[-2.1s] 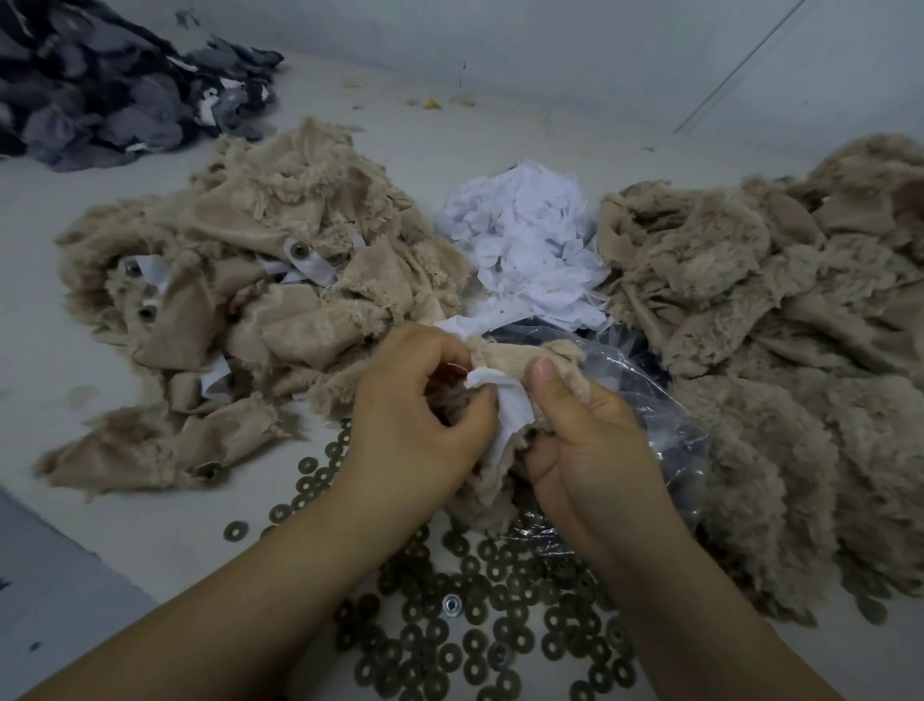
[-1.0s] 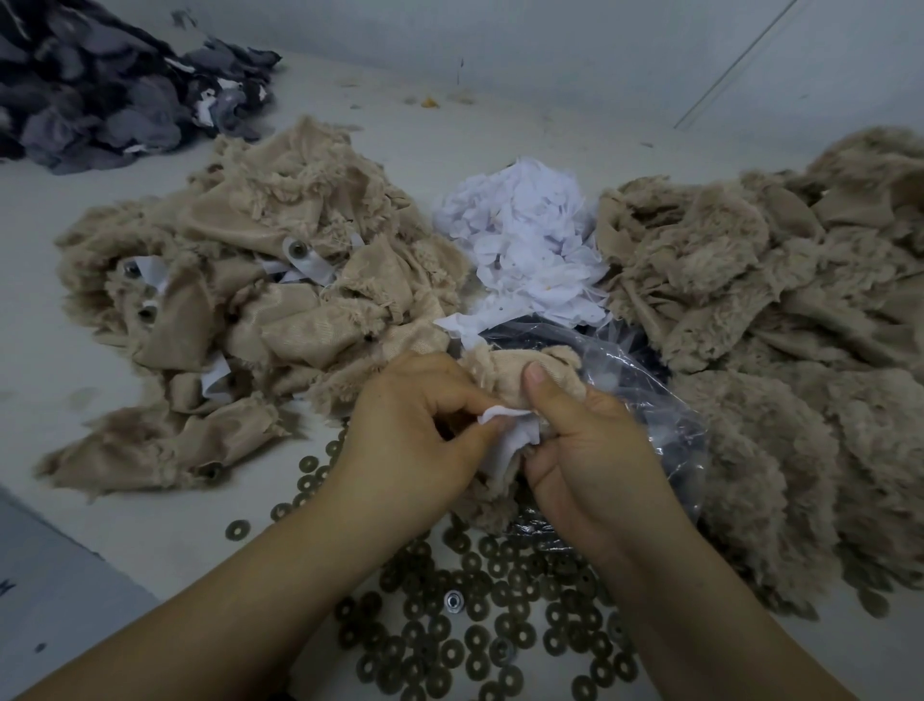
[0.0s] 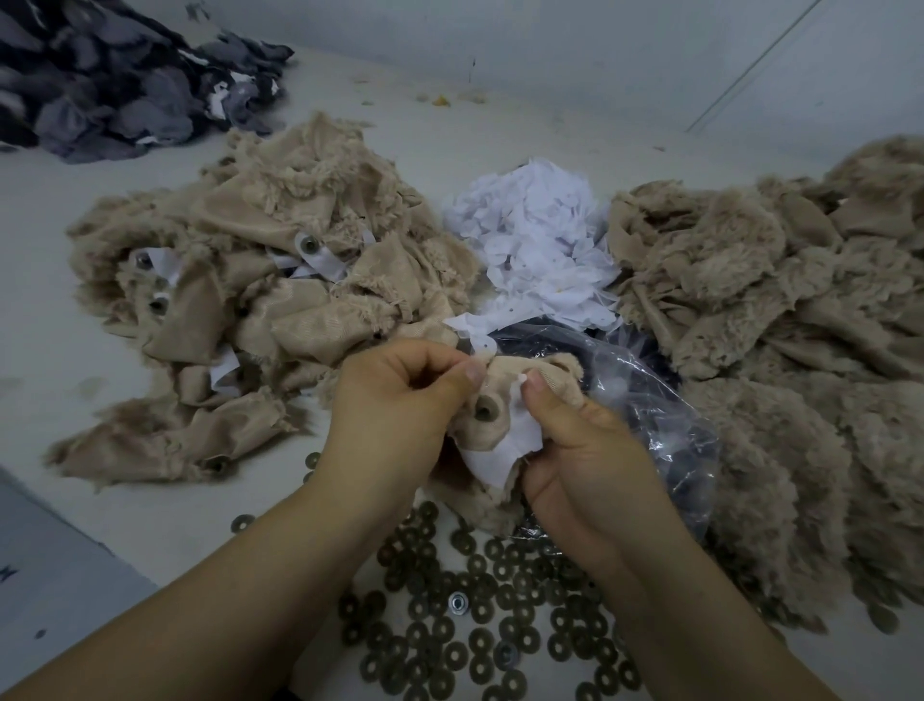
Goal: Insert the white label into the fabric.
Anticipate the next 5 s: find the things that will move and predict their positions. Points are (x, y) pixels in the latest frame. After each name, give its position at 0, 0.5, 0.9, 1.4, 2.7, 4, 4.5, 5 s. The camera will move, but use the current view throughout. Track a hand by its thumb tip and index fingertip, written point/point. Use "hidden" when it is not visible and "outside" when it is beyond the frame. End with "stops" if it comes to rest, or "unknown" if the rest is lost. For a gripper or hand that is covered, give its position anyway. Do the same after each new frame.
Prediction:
tan plush fabric piece: (505, 426) (509, 429) (510, 428) (511, 418) (524, 434) (511, 432) (509, 432) (504, 423)
white label strip: (513, 442) (524, 454) (525, 456) (526, 450) (506, 437) (488, 420) (487, 421) (476, 400)
left hand: (473, 364)/(483, 382) (477, 361)/(489, 390) (486, 362)/(490, 385) (476, 365)/(497, 375) (506, 374)/(503, 381) (473, 360)/(481, 392) (476, 362)/(481, 397) (467, 345)/(478, 378)
right hand: (519, 373)/(470, 373) (523, 383)/(473, 371) (519, 385)/(473, 371) (521, 380)/(474, 362) (520, 379)/(490, 380) (547, 435)/(543, 438) (550, 439)/(551, 438) (592, 421)/(589, 424)

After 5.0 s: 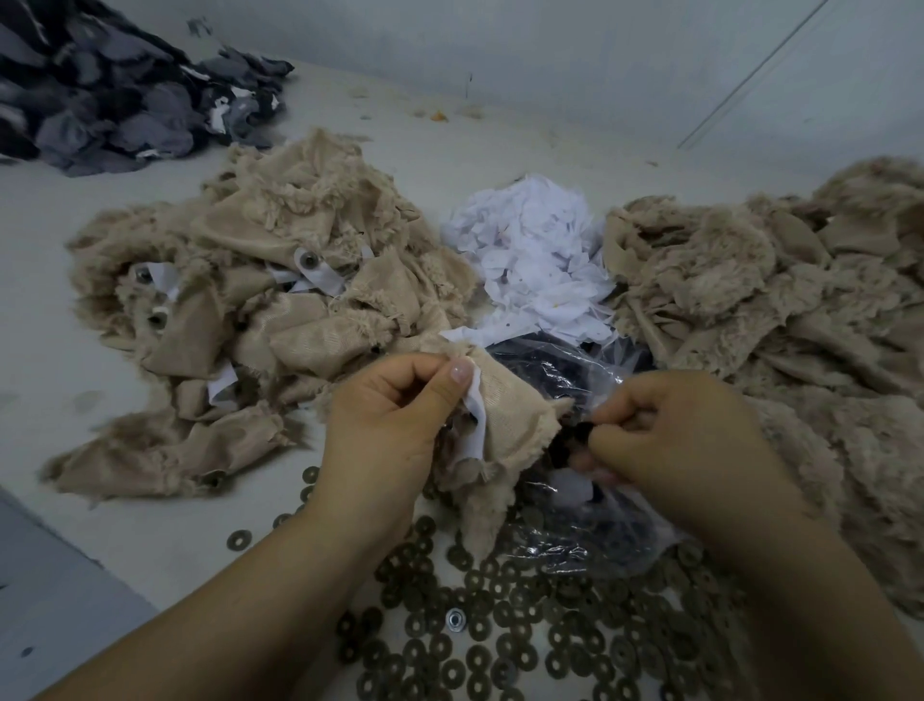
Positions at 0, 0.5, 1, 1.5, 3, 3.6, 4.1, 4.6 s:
tan plush fabric piece: (501, 438) (522, 440) (525, 433) (521, 436) (526, 450) (531, 459) (525, 458) (519, 462)
white label strip: (474, 415) (500, 430) (499, 433) (503, 430) (515, 453) (519, 445) (527, 448) (526, 455)
left hand: (464, 361)/(475, 393) (511, 378)/(513, 397) (502, 372)/(507, 393) (519, 383)/(514, 394) (533, 395)/(510, 406) (524, 384)/(508, 398) (510, 382)/(518, 412) (515, 379)/(518, 413)
right hand: (589, 435)/(585, 439) (517, 419)/(509, 404) (539, 395)/(507, 371) (519, 410)/(496, 383) (531, 384)/(501, 372) (516, 387)/(482, 392) (531, 386)/(472, 388) (526, 386)/(475, 389)

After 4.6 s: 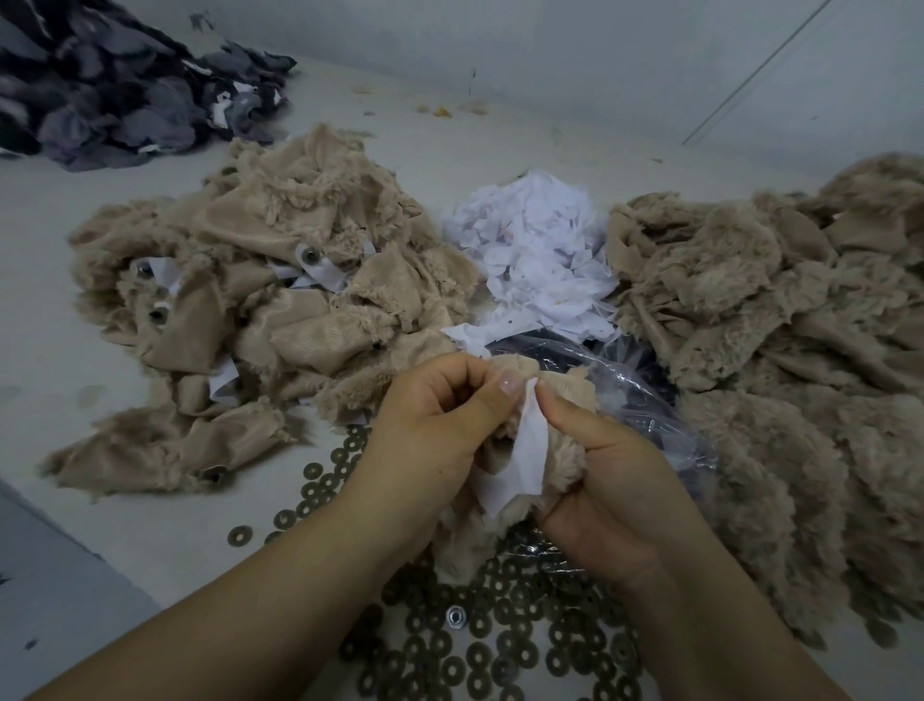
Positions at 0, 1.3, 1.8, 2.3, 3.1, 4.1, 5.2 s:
tan plush fabric piece: (520, 460) (518, 431) (525, 434) (530, 443) (543, 451) (506, 470) (515, 472)
white label strip: (527, 452) (491, 424) (506, 437) (510, 446) (520, 461) (528, 463) (514, 462)
left hand: (517, 376)/(519, 410) (496, 356)/(498, 385) (498, 367)/(505, 394) (517, 369)/(515, 402) (518, 391)/(520, 422) (515, 393)/(516, 414) (491, 381)/(507, 410)
right hand: (527, 384)/(476, 386) (519, 413)/(486, 365) (520, 400)/(497, 359) (530, 412)/(507, 375) (538, 422)/(522, 405) (530, 401)/(516, 377) (520, 402)/(519, 388)

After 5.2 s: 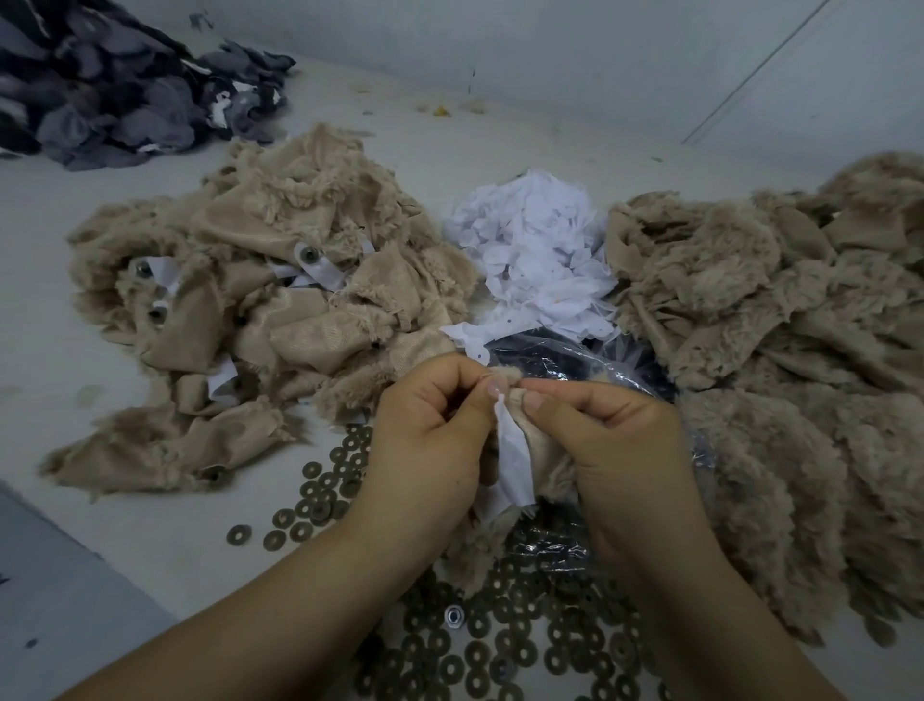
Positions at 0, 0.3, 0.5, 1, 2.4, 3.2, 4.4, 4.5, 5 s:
tan plush fabric piece: (514, 470) (516, 469) (514, 469) (500, 472) (503, 479) (493, 487) (489, 467) (486, 466) (483, 474)
left hand: (490, 379)/(506, 408) (485, 376)/(505, 406) (486, 379)/(495, 412) (482, 392)/(509, 377) (506, 417)/(510, 392) (511, 397)/(512, 394) (464, 410)/(458, 399) (424, 455)/(416, 448) (418, 531)/(416, 500)
right hand: (518, 400)/(517, 386) (520, 399)/(519, 385) (525, 395)/(524, 381) (521, 400)/(522, 381) (533, 390)/(535, 376) (514, 401)/(520, 382) (526, 395)/(538, 349) (532, 393)/(544, 348) (523, 399)/(530, 371)

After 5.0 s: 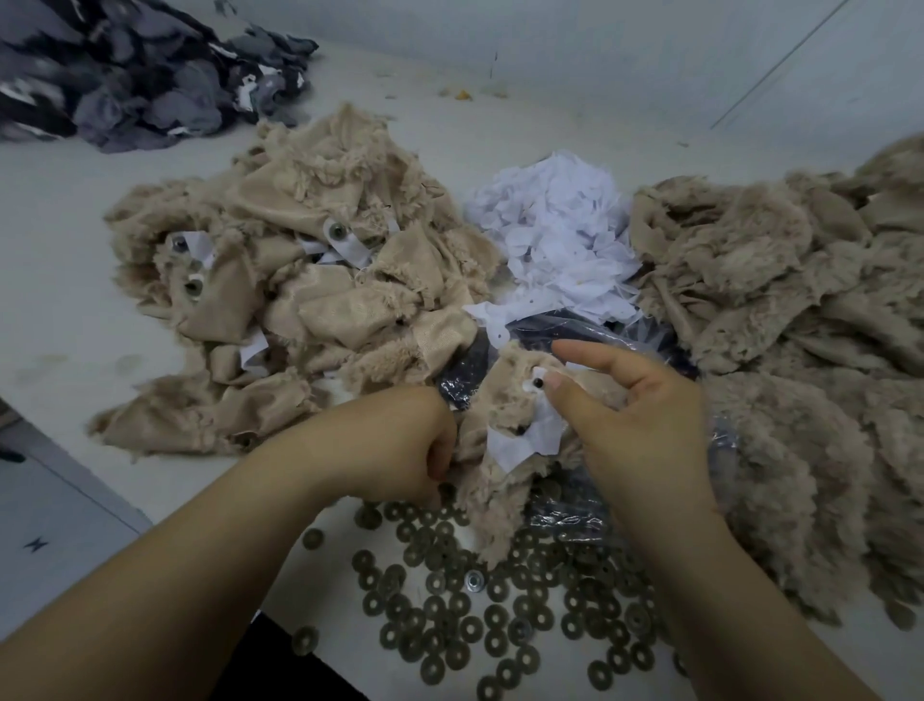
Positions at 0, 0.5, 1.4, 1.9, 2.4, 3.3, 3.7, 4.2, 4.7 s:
tan plush fabric piece: (505, 445) (507, 448) (517, 486) (519, 479) (520, 485) (515, 479) (511, 476) (509, 479) (514, 470)
small dark washer: hidden hidden hidden (524, 392) hidden hidden hidden hidden (545, 381)
left hand: (439, 500)/(438, 472) (419, 469)/(423, 483) (540, 379)/(550, 380) (516, 372)/(530, 362) (523, 375)/(538, 365) (541, 388)/(550, 373) (544, 390)/(555, 370) (538, 394)/(543, 391) (541, 382)/(547, 362)
right hand: (547, 373)/(555, 346) (541, 377)/(545, 360) (543, 385)/(542, 368) (532, 378)/(543, 366) (531, 376)/(544, 373) (548, 372)/(544, 368) (553, 374)/(539, 363) (552, 381)/(532, 369) (551, 372)/(536, 358)

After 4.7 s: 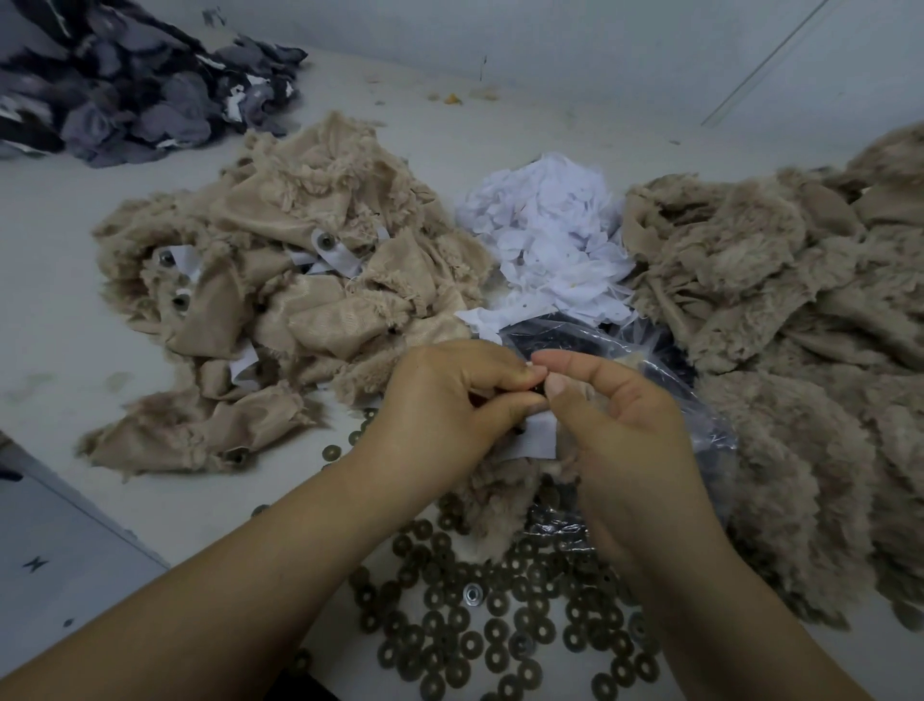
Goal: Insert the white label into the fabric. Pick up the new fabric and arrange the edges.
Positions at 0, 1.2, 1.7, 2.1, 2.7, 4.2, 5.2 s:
tan plush fabric piece: (508, 483) (532, 409) (427, 278) (353, 222) (366, 267) stops
white label strip: (534, 438) (522, 373) (448, 288) (398, 271) stops
small dark washer: (540, 387) hidden hidden hidden (373, 270) stops
tan plush fabric piece: hidden hidden hidden hidden hidden (603, 342) (544, 395)
left hand: (535, 389)/(540, 369) (510, 390)/(554, 328) (384, 260)/(434, 242) (403, 286)/(389, 274) (573, 369)/(549, 363) (548, 389)/(579, 410) (567, 357)/(522, 356)
right hand: (544, 378)/(529, 365) (487, 417)/(463, 375) (442, 446)/(454, 388) (435, 399)/(436, 357) (652, 360)/(644, 324) (578, 327)/(570, 334) (556, 361)/(516, 353)

